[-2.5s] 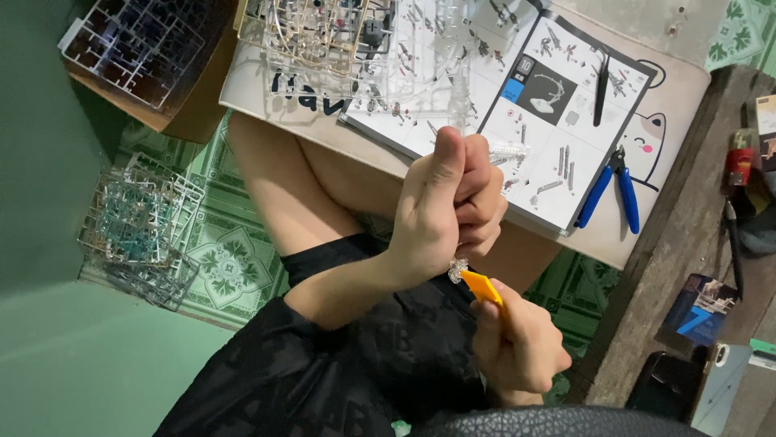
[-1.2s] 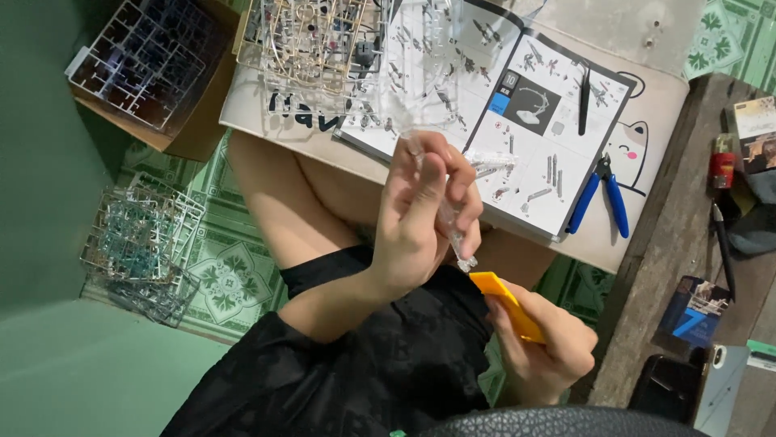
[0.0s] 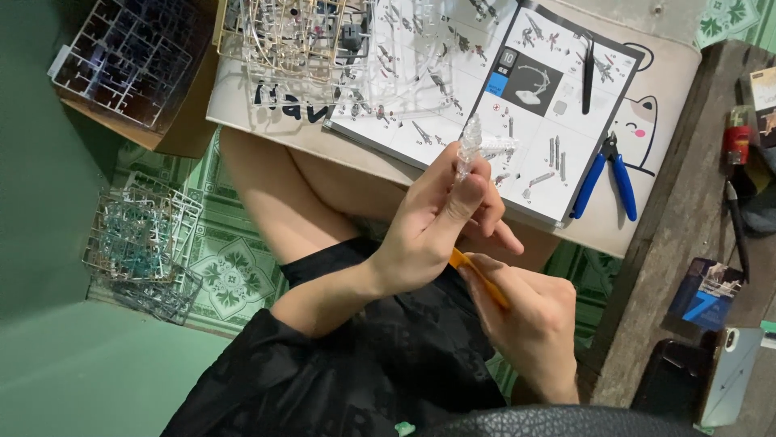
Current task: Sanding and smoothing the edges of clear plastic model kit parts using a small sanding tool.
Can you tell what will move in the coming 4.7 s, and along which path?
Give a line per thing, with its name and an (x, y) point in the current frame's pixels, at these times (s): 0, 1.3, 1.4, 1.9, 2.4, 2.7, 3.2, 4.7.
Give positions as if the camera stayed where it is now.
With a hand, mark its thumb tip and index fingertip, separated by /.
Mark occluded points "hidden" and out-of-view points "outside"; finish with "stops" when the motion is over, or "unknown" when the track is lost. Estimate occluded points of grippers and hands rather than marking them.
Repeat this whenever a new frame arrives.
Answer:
long clear plastic model part: (463, 170) (453, 168) (449, 165) (449, 163) (475, 138) (485, 184) (465, 184) (472, 176)
flat yellow sanding tool: (480, 278) (459, 253) (458, 251) (457, 248) (463, 260) (487, 264) (490, 284) (473, 286)
left hand: (475, 188)/(494, 185) (471, 182)/(479, 196) (468, 182)/(478, 195) (464, 183)/(479, 195) (472, 175)/(488, 183) (484, 198)/(503, 185) (457, 169)/(483, 168) (465, 186)/(487, 199)
right hand: (468, 275)/(471, 260) (469, 252)/(465, 251) (467, 254)/(466, 246) (462, 259)/(464, 250) (464, 262)/(465, 249) (476, 259)/(480, 248) (476, 279)/(481, 256) (464, 285)/(464, 263)

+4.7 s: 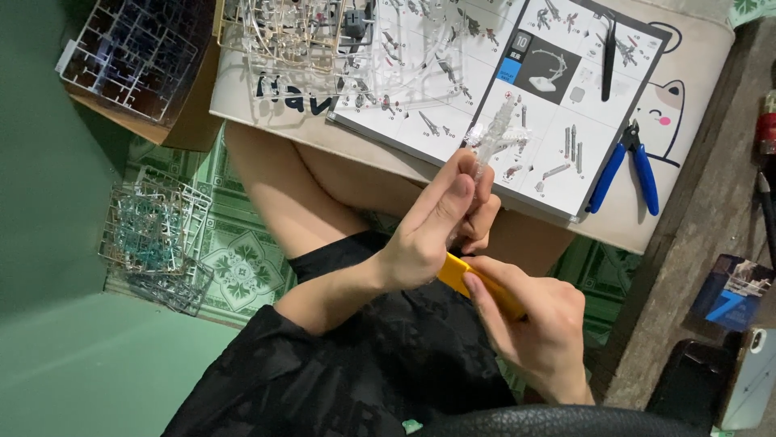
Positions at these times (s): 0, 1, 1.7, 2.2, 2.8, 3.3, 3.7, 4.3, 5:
long clear plastic model part: (477, 174) (471, 186) (479, 183) (486, 185) (479, 213) (486, 219) (499, 202) (498, 180) (472, 128)
flat yellow sanding tool: (480, 286) (502, 281) (497, 271) (494, 275) (509, 281) (522, 266) (519, 265) (512, 246) (493, 185)
left hand: (468, 184)/(493, 197) (463, 184)/(485, 203) (468, 198)/(492, 208) (467, 197)/(479, 218) (476, 193)/(511, 221) (484, 200)/(530, 218) (492, 215)/(526, 225) (488, 190)/(520, 211) (470, 129)/(505, 156)
right hand: (470, 285)/(471, 263) (492, 275)/(498, 254) (493, 260)/(499, 247) (488, 265)/(496, 254) (502, 272)/(517, 249) (512, 260)/(526, 235) (510, 256)/(519, 232) (503, 239)/(507, 225) (491, 174)/(482, 175)

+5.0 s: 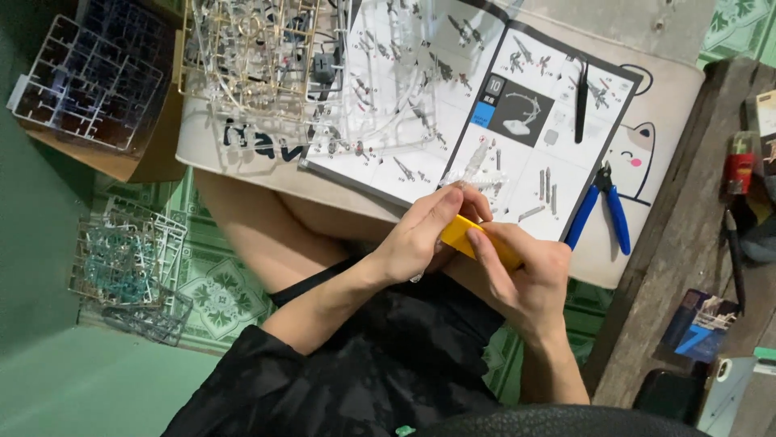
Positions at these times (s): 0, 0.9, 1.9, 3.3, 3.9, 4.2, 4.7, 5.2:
long clear plastic model part: (458, 188) (464, 177) (468, 174) (450, 224) stops
flat yellow sanding tool: (480, 243) (475, 237) (466, 233) (487, 311) (483, 304) (487, 302) (477, 312) (478, 300)
left hand: (456, 193)/(492, 214) (454, 182)/(491, 202) (457, 178)/(500, 196) (445, 207)/(491, 230) (448, 206)/(479, 235) (447, 199)/(477, 231) (445, 201)/(476, 227) (445, 206)/(466, 232)
right hand: (478, 231)/(469, 232) (477, 226)/(470, 228) (478, 230)/(472, 232) (478, 305)/(476, 296) (468, 302)/(468, 293) (479, 299)/(477, 295) (468, 309)/(470, 303) (469, 297)/(466, 288)

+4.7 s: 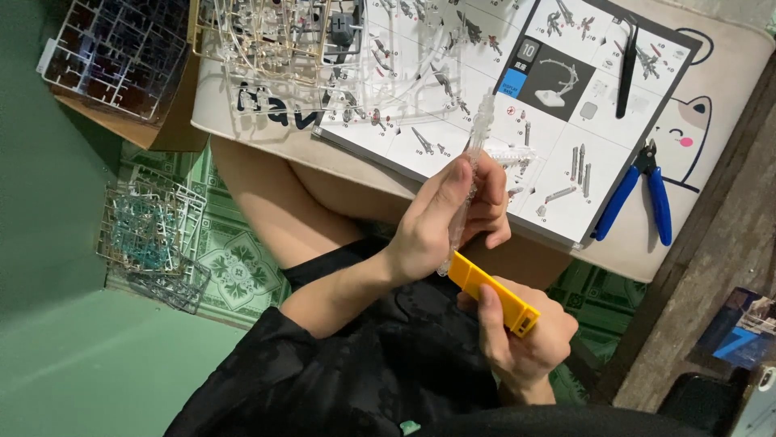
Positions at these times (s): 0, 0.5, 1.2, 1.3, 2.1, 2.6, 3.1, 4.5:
long clear plastic model part: (467, 188) (467, 189) (462, 186) (465, 186) (472, 189) (488, 184) (482, 178) (437, 193)
flat yellow sanding tool: (492, 293) (494, 280) (487, 276) (490, 273) (509, 280) (509, 271) (497, 269) (543, 307)
left hand: (462, 165)/(495, 196) (462, 168)/(484, 201) (455, 159)/(470, 192) (459, 159)/(471, 194) (466, 167)/(487, 206) (482, 181)/(496, 218) (477, 171)/(487, 209) (452, 214)/(451, 164)
right hand: (483, 288)/(486, 282) (484, 276)/(482, 267) (475, 272)/(476, 263) (484, 268)/(476, 257) (503, 275)/(498, 268) (499, 265)/(492, 265) (484, 266)/(482, 265) (534, 307)/(527, 293)

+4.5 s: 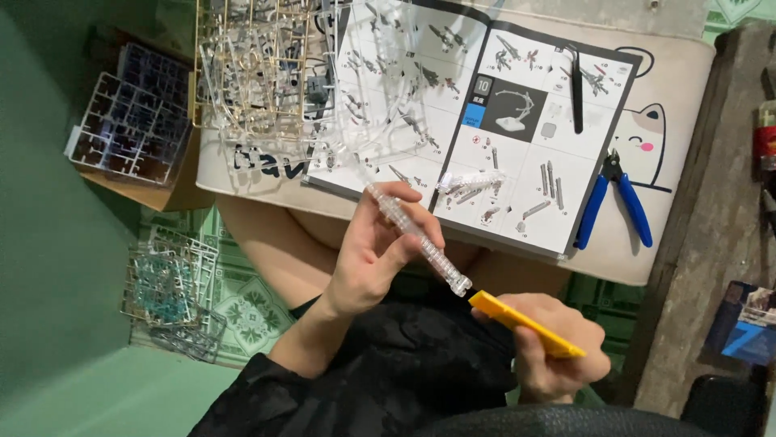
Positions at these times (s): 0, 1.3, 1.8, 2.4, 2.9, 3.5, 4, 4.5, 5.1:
long clear plastic model part: (406, 225) (389, 263) (387, 260) (396, 250) (405, 234) (412, 235) (419, 234) (417, 233) (426, 236)
flat yellow sanding tool: (525, 324) (491, 322) (485, 317) (481, 323) (501, 321) (516, 322) (522, 317) (527, 328) (515, 325)
left hand: (421, 243)/(416, 198) (429, 282)/(428, 248) (434, 271)/(443, 254) (435, 264)/(445, 255) (434, 254)/(437, 250) (441, 262)/(447, 253) (447, 263)/(452, 255) (443, 263)/(453, 257) (453, 272)/(459, 261)
right hand: (516, 324)/(509, 311) (479, 324)/(487, 302) (487, 323)/(484, 288) (477, 312)/(481, 297) (490, 310)/(493, 301) (494, 315)/(498, 298) (503, 312)/(506, 295) (510, 323)/(509, 312) (496, 314)/(500, 298)

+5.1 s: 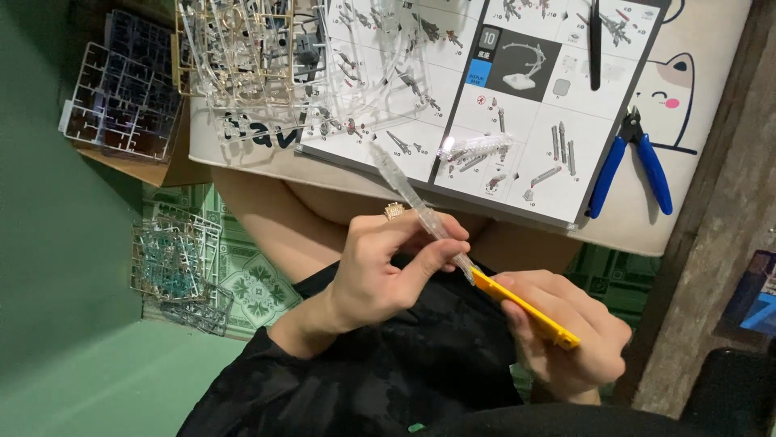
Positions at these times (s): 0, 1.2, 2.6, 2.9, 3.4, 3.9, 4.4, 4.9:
long clear plastic model part: (424, 214) (451, 245) (459, 236) (464, 233) (466, 237) (457, 255) (460, 262) (463, 255)
flat yellow sanding tool: (524, 308) (558, 291) (533, 289) (526, 288) (521, 293) (522, 321) stops
left hand: (455, 253)/(461, 241) (440, 264)/(487, 248) (454, 274)/(462, 279) (451, 271)/(463, 264) (462, 276)/(471, 263) (457, 291)/(490, 257) (460, 296)/(495, 261) (459, 292)/(490, 257)
right hand: (503, 297)/(507, 279) (549, 282)/(554, 258) (518, 287)/(518, 273) (509, 280)/(511, 274) (500, 283)/(504, 276) (502, 307)/(492, 297) (504, 313)/(489, 305) (504, 302)/(493, 299)

